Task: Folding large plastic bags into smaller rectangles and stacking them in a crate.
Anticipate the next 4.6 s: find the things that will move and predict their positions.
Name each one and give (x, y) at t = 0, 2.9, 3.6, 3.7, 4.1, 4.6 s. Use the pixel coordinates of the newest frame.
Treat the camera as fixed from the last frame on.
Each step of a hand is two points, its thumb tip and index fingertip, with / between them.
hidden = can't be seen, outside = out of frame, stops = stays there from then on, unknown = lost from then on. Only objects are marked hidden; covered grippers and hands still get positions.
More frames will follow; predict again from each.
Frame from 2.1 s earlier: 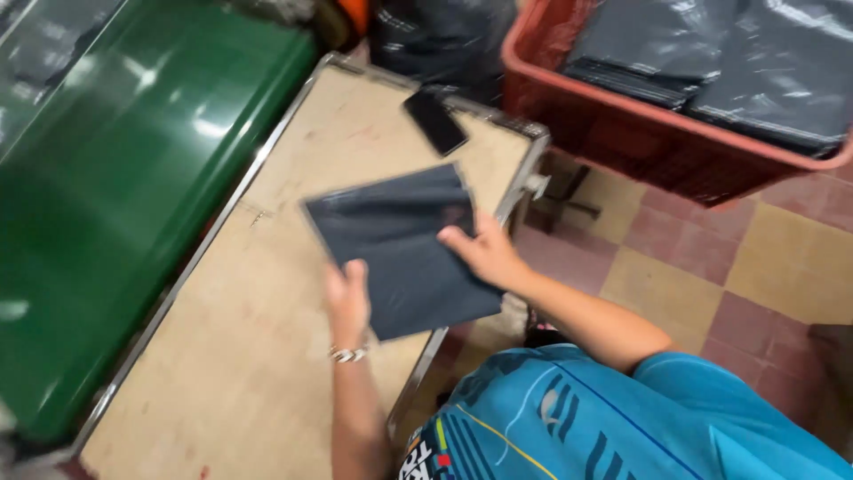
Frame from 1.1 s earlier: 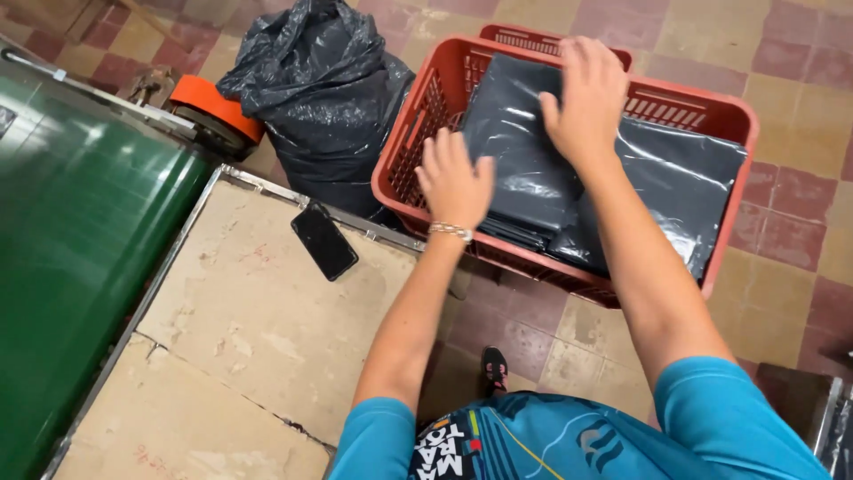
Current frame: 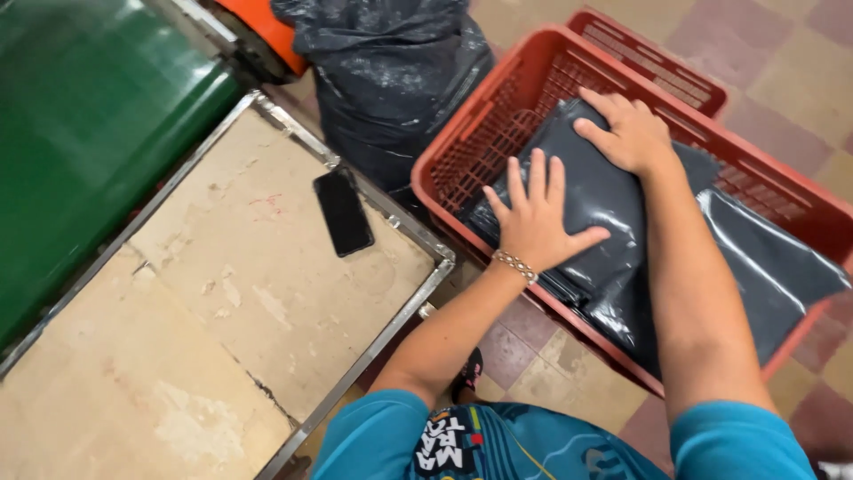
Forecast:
left hand: (607, 239)/(558, 162) (252, 431)/(238, 406) outside outside outside outside
right hand: (578, 123)/(584, 93) (385, 199)/(391, 209) (239, 332)/(240, 303) (235, 333)/(235, 305) (238, 332)/(245, 295) (224, 338)/(239, 296)

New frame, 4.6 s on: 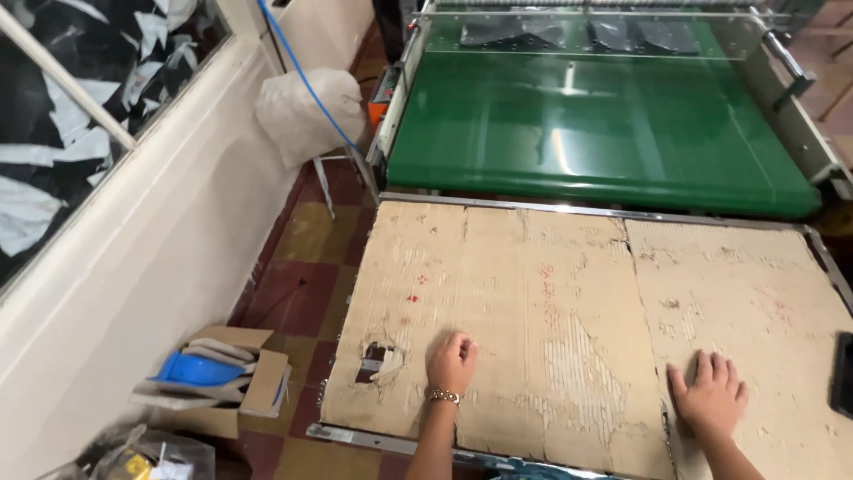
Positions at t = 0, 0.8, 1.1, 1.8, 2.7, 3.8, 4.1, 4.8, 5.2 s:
left hand: (474, 344)/(469, 345) (479, 350)/(474, 352) (477, 351)/(472, 352) (477, 353)/(471, 357) (479, 354)/(473, 354) (488, 351)/(483, 349) (562, 368)/(559, 357) (570, 367)/(566, 366) (569, 359)/(566, 361)
right hand: (669, 364)/(702, 349) (676, 370)/(707, 356) (677, 371)/(707, 356) (676, 372)/(707, 360) (674, 376)/(706, 359) (670, 372)/(702, 357) (610, 366)/(625, 342) (607, 372)/(622, 346) (618, 366)/(626, 345)

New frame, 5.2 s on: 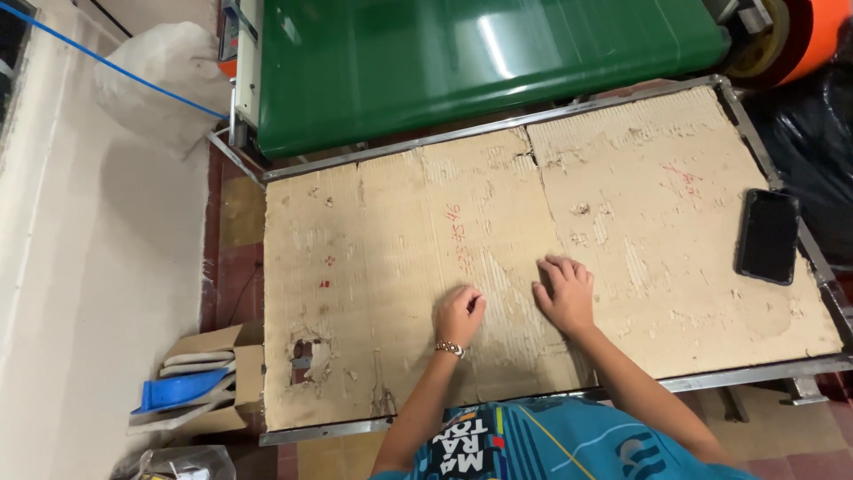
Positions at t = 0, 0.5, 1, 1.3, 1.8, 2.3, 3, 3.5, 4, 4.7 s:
large dark gray plastic bags: hidden hidden hidden hidden hidden hidden (383, 58) (351, 222) (318, 447) (366, 275)
large dark gray plastic bags: hidden hidden hidden hidden hidden hidden (585, 35) (616, 226) stops
left hand: (482, 298)/(480, 300) (485, 298)/(481, 303) (485, 297)/(480, 302) (485, 297)/(480, 301) (426, 207)/(434, 209) (402, 166)/(418, 175) (360, 156)/(379, 168) (365, 311)/(363, 301) (346, 455)/(331, 428) (331, 343)/(316, 351)
right hand: (534, 286)/(538, 263) (534, 285)/(539, 262) (534, 285)/(539, 263) (535, 285)/(539, 262) (600, 183)/(591, 178) (601, 133)/(584, 139) (593, 85)/(569, 101) (580, 359)/(568, 370) (508, 426)/(507, 409) (496, 302)/(500, 291)

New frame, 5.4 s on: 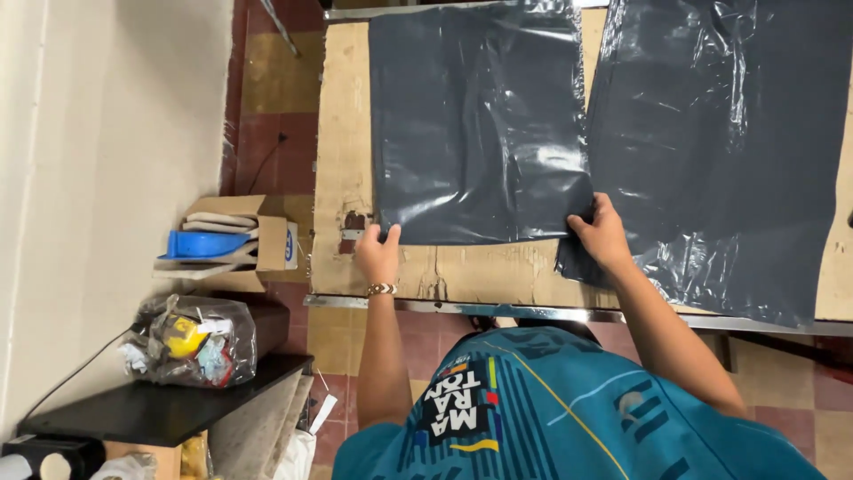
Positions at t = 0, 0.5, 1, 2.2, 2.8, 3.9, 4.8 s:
large dark gray plastic bags: (480, 127) (479, 132) (477, 146) (484, 193) (477, 197) (432, 222) (434, 219)
large dark gray plastic bags: (716, 153) (716, 153) (716, 153) (716, 153) (716, 153) (678, 205) (643, 178)
left hand: (397, 229)/(386, 234) (422, 206)/(398, 185) (507, 176)/(497, 139) (439, 155)/(419, 127) (424, 257)/(397, 207) (382, 222)/(367, 211) (574, 199)/(564, 210)
right hand: (570, 220)/(582, 202) (569, 218)/(589, 182) (537, 58)/(550, 20) (507, 223)/(508, 171) (524, 188)/(545, 145) (674, 255)/(679, 251) (773, 238)/(815, 244)

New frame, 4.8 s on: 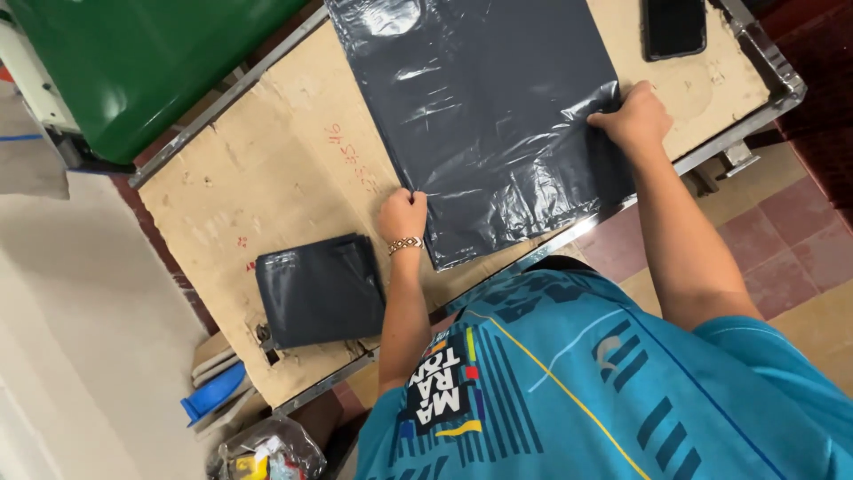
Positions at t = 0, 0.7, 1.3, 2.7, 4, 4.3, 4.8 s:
large dark gray plastic bags: (486, 113) (475, 102) (442, 52) (473, 113) (491, 182) (485, 179) (535, 187)
left hand: (414, 197)/(410, 214) (409, 225)/(422, 207) (406, 197)/(416, 183) (354, 109)/(347, 124) (372, 178)/(369, 174) (477, 288)/(461, 267) (530, 191)/(527, 197)
right hand: (590, 118)/(628, 99) (588, 142)/(620, 129) (578, 44)/outside outside (610, 192)/(589, 186) (517, 258)/(484, 232) (527, 271)/(513, 257)

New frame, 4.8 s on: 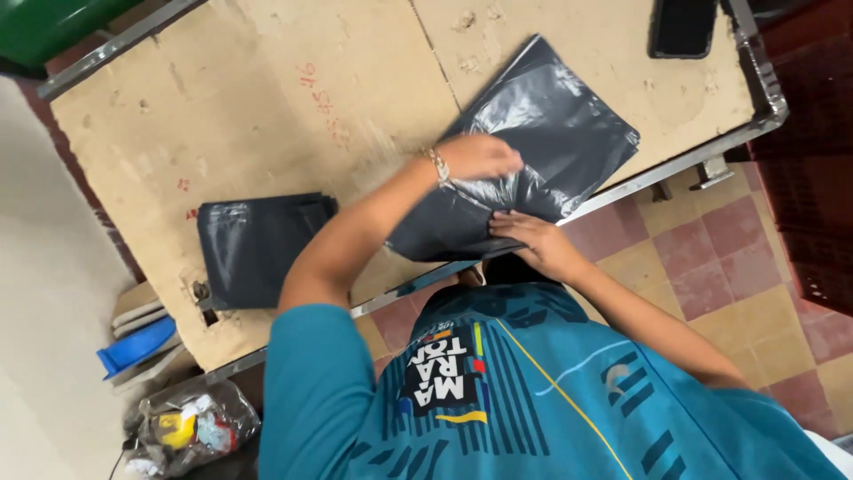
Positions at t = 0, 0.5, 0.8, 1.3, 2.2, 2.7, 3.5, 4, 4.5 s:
large dark gray plastic bags: (526, 160) (546, 131) (553, 125) (528, 169) (244, 259) (259, 241) (661, 229) outside outside
left hand: (520, 163)/(514, 170) (481, 110)/(465, 110) (504, 91)/(469, 78) (432, 219)/(431, 226) (239, 253)/(184, 247) (234, 239)/(184, 237) (613, 211)/(586, 117) outside outside
right hand: (503, 247)/(491, 230) (582, 180)/(566, 187) (589, 172)/(566, 184) (555, 133)/(553, 111) (283, 316)/(261, 284) (294, 322)/(260, 279) (700, 249)/(741, 236) outside outside

